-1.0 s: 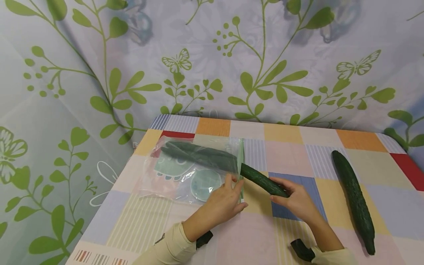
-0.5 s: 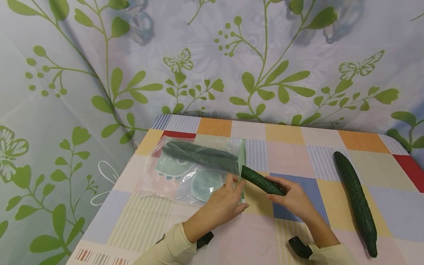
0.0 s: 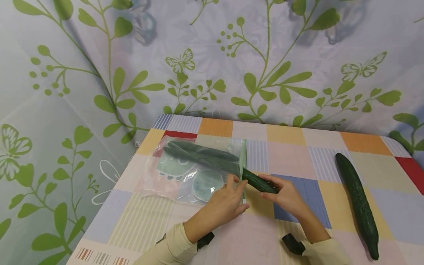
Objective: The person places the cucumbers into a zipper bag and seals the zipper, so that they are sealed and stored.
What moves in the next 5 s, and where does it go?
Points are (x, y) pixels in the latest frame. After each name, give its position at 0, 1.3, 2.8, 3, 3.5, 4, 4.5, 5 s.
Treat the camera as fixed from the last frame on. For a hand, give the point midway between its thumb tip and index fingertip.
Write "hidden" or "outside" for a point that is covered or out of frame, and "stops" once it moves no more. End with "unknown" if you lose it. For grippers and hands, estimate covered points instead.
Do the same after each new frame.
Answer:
dark green cucumber: (239, 171) (220, 165) (203, 164) (200, 165) (195, 166) stops
right hand: (263, 186) (247, 178) (226, 170) (221, 170) (215, 169) (222, 175) (246, 176) (268, 177)

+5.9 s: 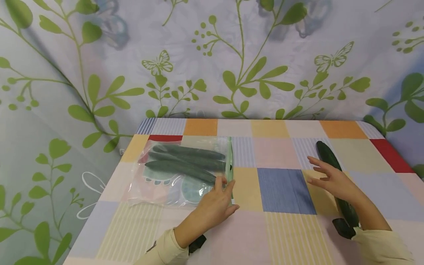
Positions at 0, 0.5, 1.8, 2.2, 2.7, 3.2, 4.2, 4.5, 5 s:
dark green cucumber: (339, 184) (339, 184) hidden (346, 187) (349, 185) (331, 184) (270, 185) (253, 179) (247, 177)
left hand: (239, 194) (239, 194) (239, 195) (238, 197) (233, 202) (235, 198) (236, 196) (235, 195) (232, 192)
right hand: (312, 168) (344, 179) unknown

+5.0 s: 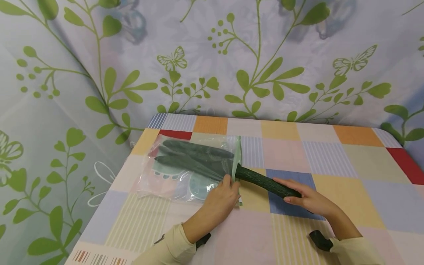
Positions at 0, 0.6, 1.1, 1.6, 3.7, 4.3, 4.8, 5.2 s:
dark green cucumber: (256, 178) (242, 174) (224, 168) (210, 163) (191, 164) stops
left hand: (241, 192) (240, 189) (239, 188) (238, 187) (238, 188) (243, 192) (246, 195) (248, 198)
right hand: (283, 188) (268, 183) (250, 178) (236, 174) (227, 180) (239, 179) (244, 179) (249, 184)

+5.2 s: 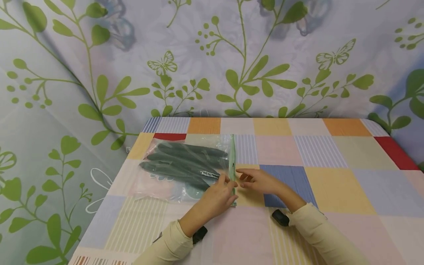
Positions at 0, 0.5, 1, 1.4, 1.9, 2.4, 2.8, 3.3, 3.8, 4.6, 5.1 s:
left hand: (240, 193) (241, 192) (237, 197) (240, 210) (239, 205) (240, 203) (239, 200) stops
right hand: (241, 179) (241, 203) (239, 205) (240, 204) (239, 200) (237, 198) (238, 198) (238, 194) (239, 185) (237, 172) (238, 169)

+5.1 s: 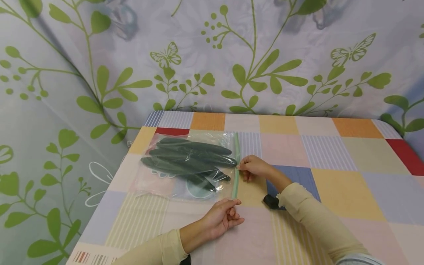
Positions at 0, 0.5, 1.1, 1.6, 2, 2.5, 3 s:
right hand: (243, 171) (242, 166) (242, 166) (241, 158) (240, 154) (240, 145) (240, 138)

